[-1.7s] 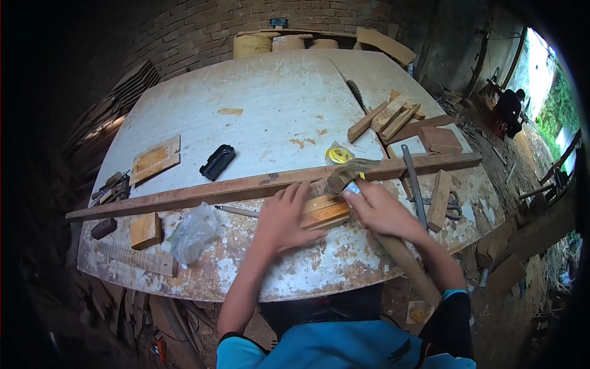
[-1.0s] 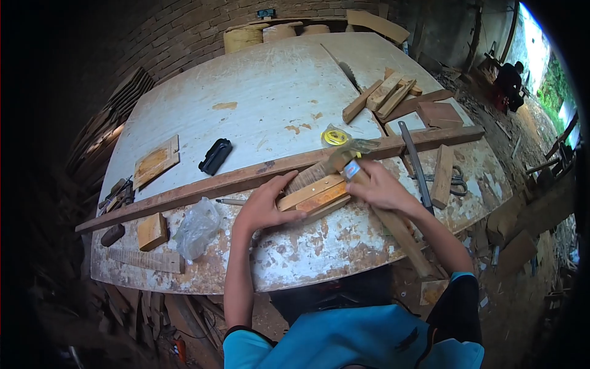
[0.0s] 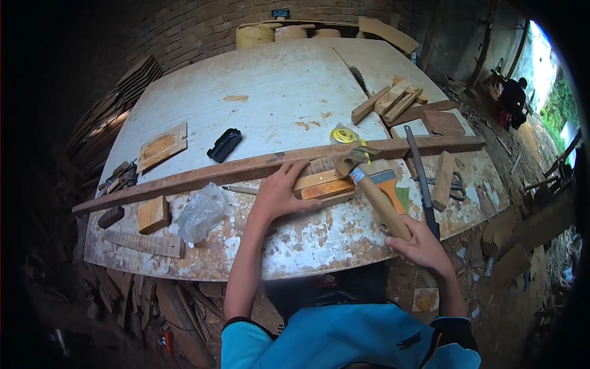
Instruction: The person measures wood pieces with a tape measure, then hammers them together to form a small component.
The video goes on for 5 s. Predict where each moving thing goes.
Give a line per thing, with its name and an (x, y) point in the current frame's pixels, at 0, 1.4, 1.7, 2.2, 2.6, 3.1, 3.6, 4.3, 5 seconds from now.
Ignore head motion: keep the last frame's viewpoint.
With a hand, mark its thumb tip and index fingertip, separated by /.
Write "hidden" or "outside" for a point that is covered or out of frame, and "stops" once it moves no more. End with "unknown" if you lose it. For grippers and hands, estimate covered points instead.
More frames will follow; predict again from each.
claw hammer with wooden handle: (380, 203) (388, 106) (374, 122) (374, 126) (368, 119) (380, 124) (378, 123) (369, 126) (394, 127)
stacked wooden block assembly: (323, 181) (314, 151) (317, 144) stops
left hand: (318, 205)/(305, 162) (312, 176)/(292, 137) (317, 165)/(300, 129) (312, 163)/(295, 134) stops
right hand: (389, 241)/(391, 229) (376, 114)/(375, 97) (354, 123)/(350, 110) (351, 123)/(348, 114) (350, 120)/(345, 107) (354, 123)/(350, 104) (354, 121)/(349, 107) (345, 127)/(343, 117) (370, 114)/(377, 107)

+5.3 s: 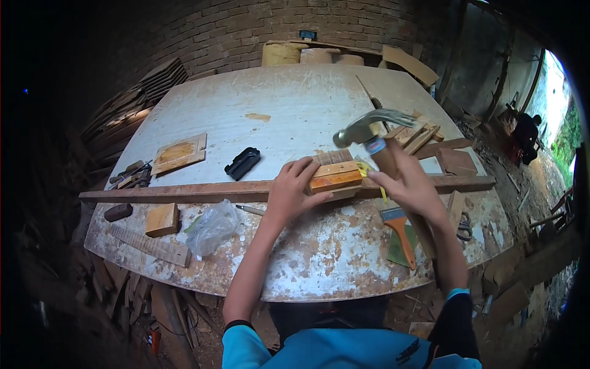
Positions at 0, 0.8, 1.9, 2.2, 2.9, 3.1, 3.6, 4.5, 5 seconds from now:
claw hammer with wooden handle: (394, 177) (388, 195) (387, 190) (391, 186) (395, 189) (394, 187) stops
right hand: (370, 172)/(379, 145) (367, 183)/(371, 146) (370, 182)/(369, 143) (374, 178)/(375, 140) (372, 181)/(366, 142) (373, 182)/(370, 146) (372, 179)/(363, 136) stops

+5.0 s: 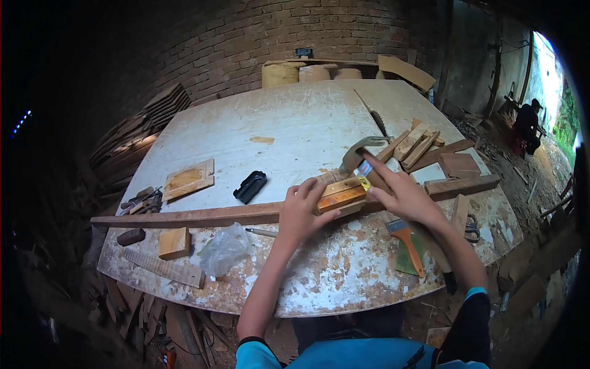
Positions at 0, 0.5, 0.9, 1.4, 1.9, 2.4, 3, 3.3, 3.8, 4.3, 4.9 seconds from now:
claw hammer with wooden handle: (392, 197) (399, 202) (399, 215) (402, 232) (392, 235) (393, 234) (392, 232) (392, 232) (391, 233) (391, 232) (393, 237)
stacked wooden block assembly: (338, 193) (338, 193) (337, 194) (342, 205) (340, 247) stops
clear plastic bag of nails: (224, 250) (224, 250) (224, 250) (224, 250) (224, 250) (233, 250) (223, 262) (224, 261) (219, 260) (224, 268) (218, 263)
left hand: (336, 212)/(323, 185) (336, 212)/(323, 184) (337, 216)/(326, 186) (340, 230)/(316, 188) (337, 274)/(317, 229) (231, 261)/(232, 253) (225, 272)/(213, 262) (214, 267)/(211, 257) (210, 261)/(202, 253) (215, 273)/(211, 260) (209, 267)/(209, 266)
right hand: (369, 192)/(364, 153) (378, 192)/(370, 154) (378, 210)/(374, 169) (395, 203)/(394, 186) (381, 217)/(388, 191) stops

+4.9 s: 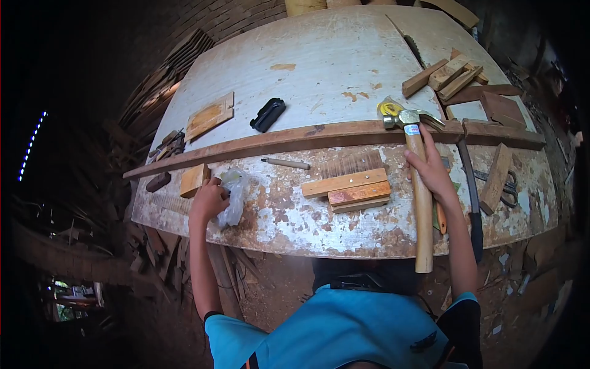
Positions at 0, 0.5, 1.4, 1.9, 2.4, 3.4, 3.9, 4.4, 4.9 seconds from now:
claw hammer with wooden handle: (420, 178) (420, 177) (420, 176) (422, 197) (407, 209) (404, 211) (402, 198) (396, 209) (400, 211)
left hand: (224, 202)/(224, 201) (209, 191)/(207, 190) (357, 174)/(355, 170) (353, 178)/(349, 154) (355, 176)/(348, 147) (356, 178)/(350, 151) (336, 203)/(333, 158) (339, 202)/(338, 166) (341, 202)/(339, 165)
right hand: (405, 152)/(418, 125) (406, 153)/(418, 127) (406, 152)/(419, 125) (408, 198)/(399, 134) (395, 211)/(377, 154) (390, 213)/(381, 159) (393, 209)/(392, 154) (390, 215)/(381, 169) (390, 216)/(387, 168)

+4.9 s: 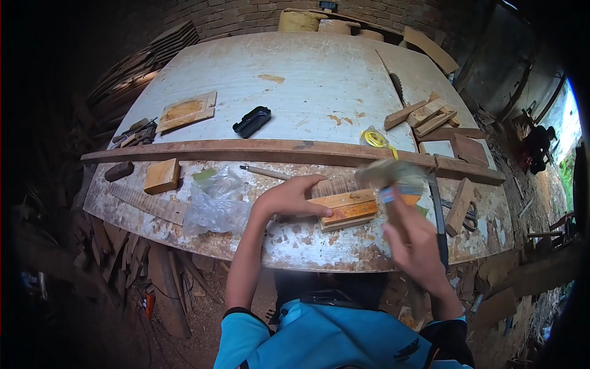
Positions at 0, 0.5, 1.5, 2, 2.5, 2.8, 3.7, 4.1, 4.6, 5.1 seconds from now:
claw hammer with wooden handle: (399, 223) (400, 225) (455, 216) (480, 220) (402, 222) (489, 234) (390, 212) (443, 197) (446, 157) (410, 164)
stacked wooden block assembly: (346, 202) (346, 203) (346, 201) (346, 201) (345, 202) (344, 196) (341, 185) (342, 183) (338, 180) (338, 181)
left hand: (330, 215)/(326, 181) (332, 213)/(330, 176) (332, 212)/(331, 176) (332, 211)/(330, 176) (334, 212)/(333, 178) (330, 203)/(327, 171) (330, 192)/(326, 162) (329, 191)/(326, 161) (323, 183)/(322, 163) (335, 158)/(335, 150)
right hand: (387, 228)/(393, 186) (388, 232)/(392, 196) (430, 223)/(464, 187) (471, 217)/(493, 188) (382, 209)/(381, 198) (494, 215)/(494, 176) (374, 190)/(373, 173) (442, 170)/(435, 159) (435, 137)/(428, 116) (391, 147)/(385, 138)

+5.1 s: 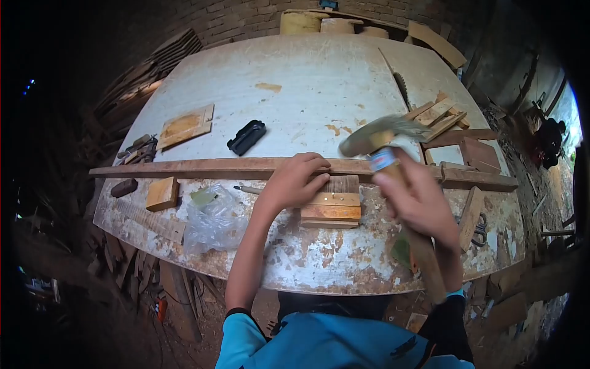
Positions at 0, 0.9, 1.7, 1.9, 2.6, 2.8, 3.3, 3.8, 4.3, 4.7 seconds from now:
claw hammer with wooden handle: (402, 194) (389, 204) (385, 206) (427, 187) (398, 192) (371, 212) (378, 210) (389, 220) (399, 199) (416, 196)
left hand: (326, 179)/(327, 169) (316, 174)/(297, 189) (317, 174)/(298, 186) (314, 173)/(296, 189) (309, 168)/(295, 181) (309, 167)/(297, 183) (310, 168)/(297, 182) stops
right hand: (379, 176)/(374, 162) (366, 188)/(362, 173) (360, 184)/(359, 160) (423, 163)/(424, 136) (379, 180)/(380, 165) (345, 192)/(350, 180) (351, 190)/(349, 181) (361, 203)/(361, 181) (379, 178)/(378, 165) (399, 182)/(400, 148)

